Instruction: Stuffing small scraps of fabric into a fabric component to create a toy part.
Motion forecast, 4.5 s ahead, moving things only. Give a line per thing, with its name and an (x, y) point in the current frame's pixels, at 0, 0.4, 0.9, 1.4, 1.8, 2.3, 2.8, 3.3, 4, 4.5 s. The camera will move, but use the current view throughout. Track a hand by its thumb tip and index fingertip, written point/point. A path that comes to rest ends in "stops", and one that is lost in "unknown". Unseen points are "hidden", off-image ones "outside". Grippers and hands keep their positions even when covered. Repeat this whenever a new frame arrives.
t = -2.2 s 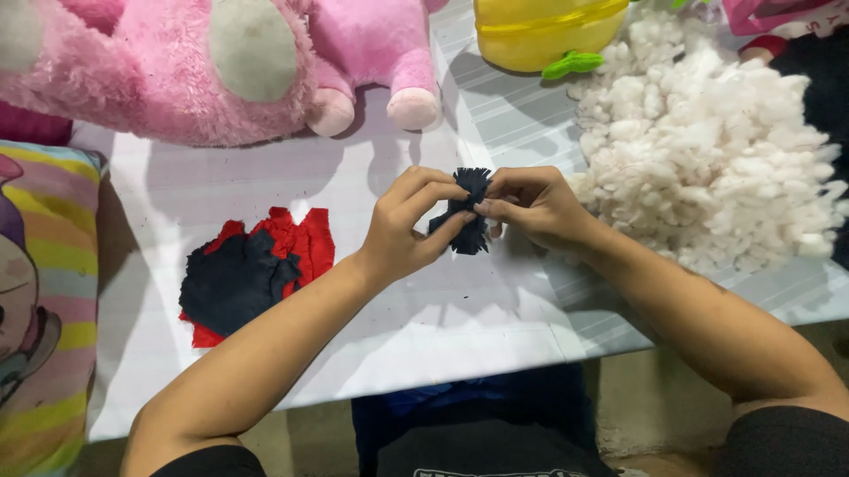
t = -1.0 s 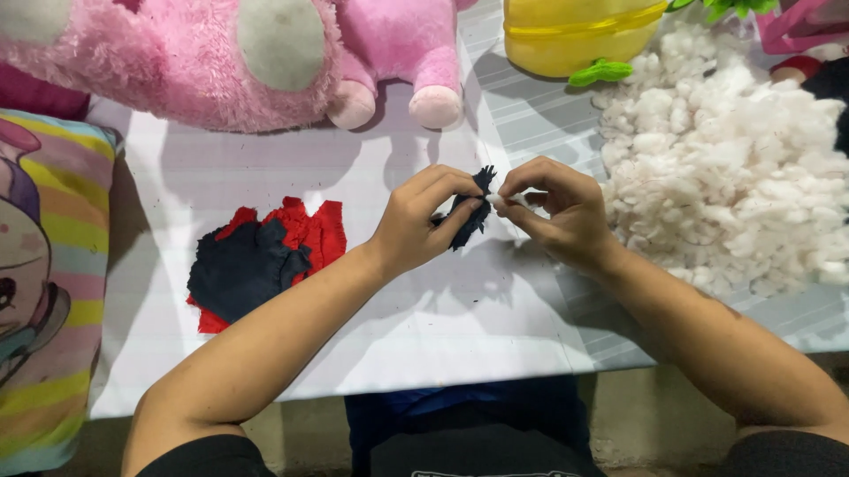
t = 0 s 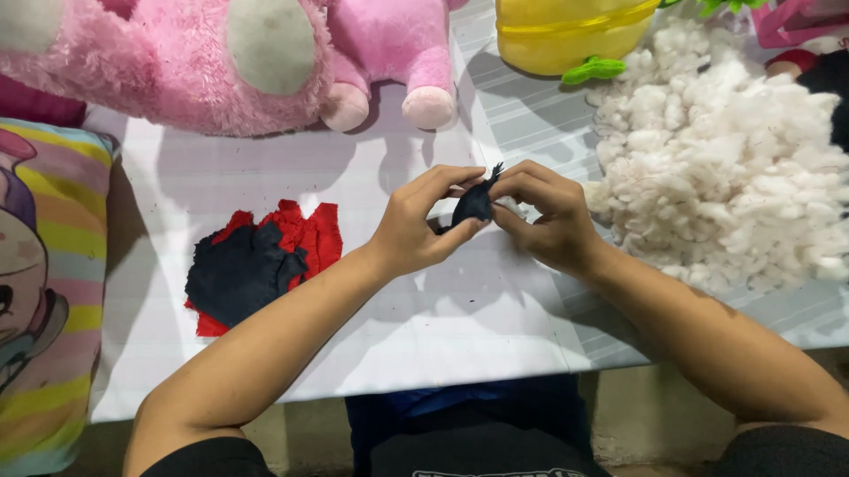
small black frayed fabric piece: (474, 203) (466, 205) (463, 215) stops
small tuft of white stuffing: (512, 208) (506, 209) (519, 213) (506, 204) (501, 210) (505, 202) (480, 195) (481, 196) (490, 206) (493, 205)
left hand: (485, 216)/(485, 173) (467, 200)/(487, 186) (475, 203)/(479, 197) (478, 209)/(480, 197) (471, 199)/(478, 206) (469, 194)/(464, 214) (463, 190)/(460, 211) (467, 192)/(463, 213) stops

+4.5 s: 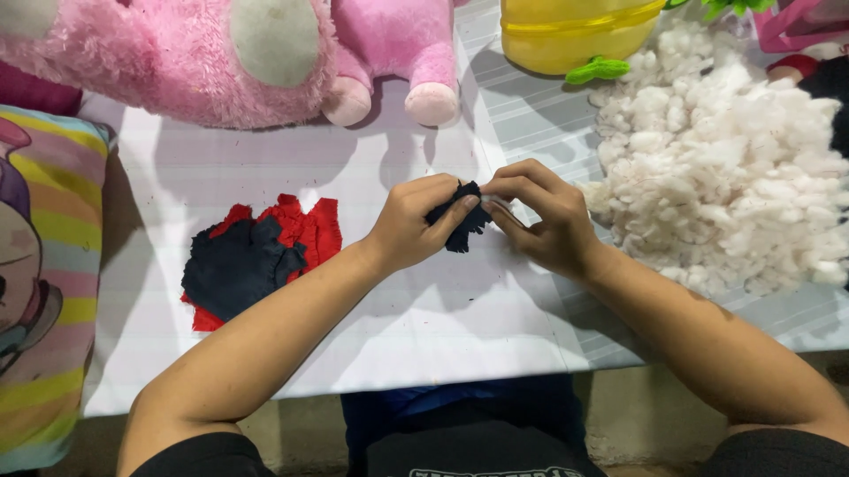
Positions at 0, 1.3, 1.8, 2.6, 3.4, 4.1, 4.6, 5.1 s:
small tuft of white stuffing: (496, 203) (501, 199) (504, 196) (505, 197) (504, 198) (505, 197) (504, 198) (523, 197)
left hand: (472, 194)/(462, 215) (472, 193)/(468, 209) (474, 193)/(470, 209) (474, 193)/(468, 211) (476, 193)/(471, 209) (475, 194)/(469, 210) (475, 194)/(466, 213) (472, 192)/(476, 198)
right hand: (490, 201)/(481, 192) (494, 196)/(482, 187) (495, 195)/(482, 184) (496, 195)/(485, 183) (496, 197)/(482, 185) (496, 198)/(481, 186) (496, 199)/(480, 187) (501, 185)/(492, 180)

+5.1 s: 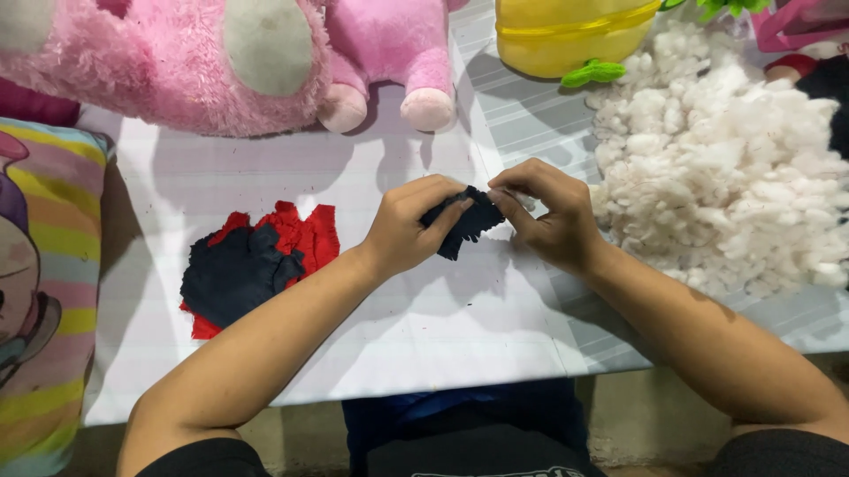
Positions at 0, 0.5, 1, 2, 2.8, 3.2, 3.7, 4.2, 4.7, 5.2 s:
small black frayed fabric piece: (468, 219) (454, 222) (471, 199) (479, 213) (479, 198) (484, 198) (472, 201) (477, 198) (472, 212) (474, 220)
small tuft of white stuffing: (520, 200) (502, 219) hidden hidden hidden hidden hidden (506, 206) (507, 205) hidden
left hand: (468, 196)/(472, 202) (466, 196)/(471, 202) (484, 210)/(483, 194) (478, 215)/(481, 203) (460, 195)/(476, 187) (474, 212)/(481, 207) (455, 194)/(461, 188) (460, 194)/(474, 190) (464, 207)/(477, 198) (473, 204)/(479, 202)
right hand: (498, 189)/(488, 184) (479, 219)/(468, 208) (487, 208)/(492, 219) (484, 216)/(495, 219) (491, 202)/(495, 206) (482, 219)/(496, 215) (488, 215)/(492, 205) (494, 204)/(481, 198) (489, 206)/(489, 203) (505, 209)/(491, 198)

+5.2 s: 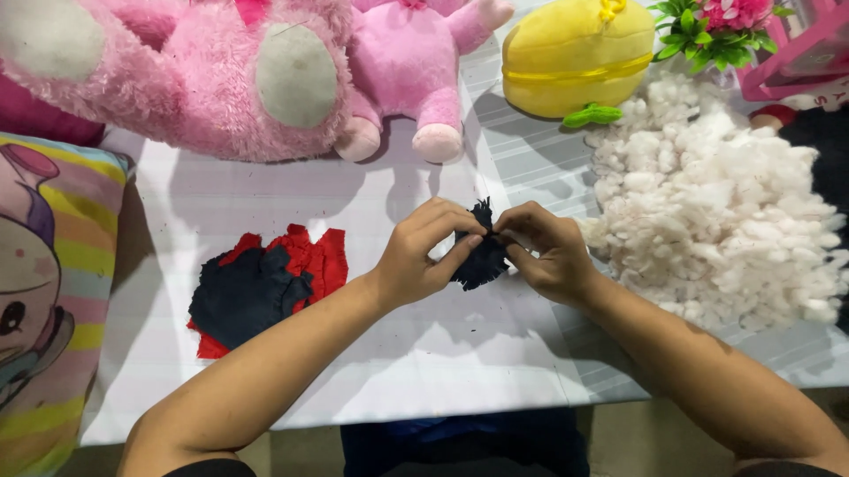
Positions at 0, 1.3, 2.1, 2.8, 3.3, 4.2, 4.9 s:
small tuft of white stuffing: hidden (511, 227) (509, 239) (508, 244) (509, 244) (508, 244) (503, 251)
right hand: (508, 240)/(496, 230) (500, 228)/(503, 212) (497, 242)/(492, 234) (497, 243)/(492, 235) (498, 245)/(492, 237) (493, 243)/(487, 237) (492, 256)/(483, 241)

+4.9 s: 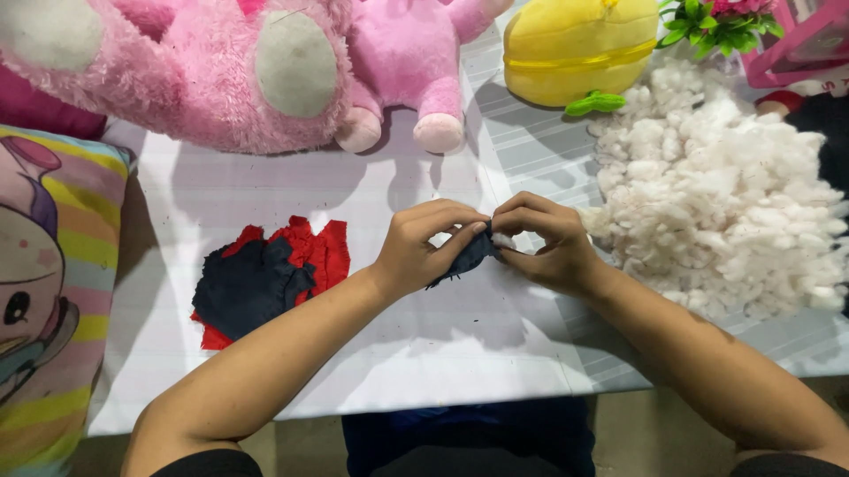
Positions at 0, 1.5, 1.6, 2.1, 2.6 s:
small black frayed fabric piece: (470, 249) (470, 228) (474, 225) (478, 228) (475, 232)
small tuft of white stuffing: (504, 240) (503, 227) (507, 228) (506, 222) (496, 226)
left hand: (482, 224)/(490, 223) (472, 230)/(491, 194) (472, 229)/(488, 196) (475, 223)/(490, 212) (472, 222)/(487, 212)
right hand: (494, 245)/(484, 230) (503, 224)/(484, 219) (510, 220)/(490, 216) (500, 222)/(497, 222) (499, 225)/(493, 223)

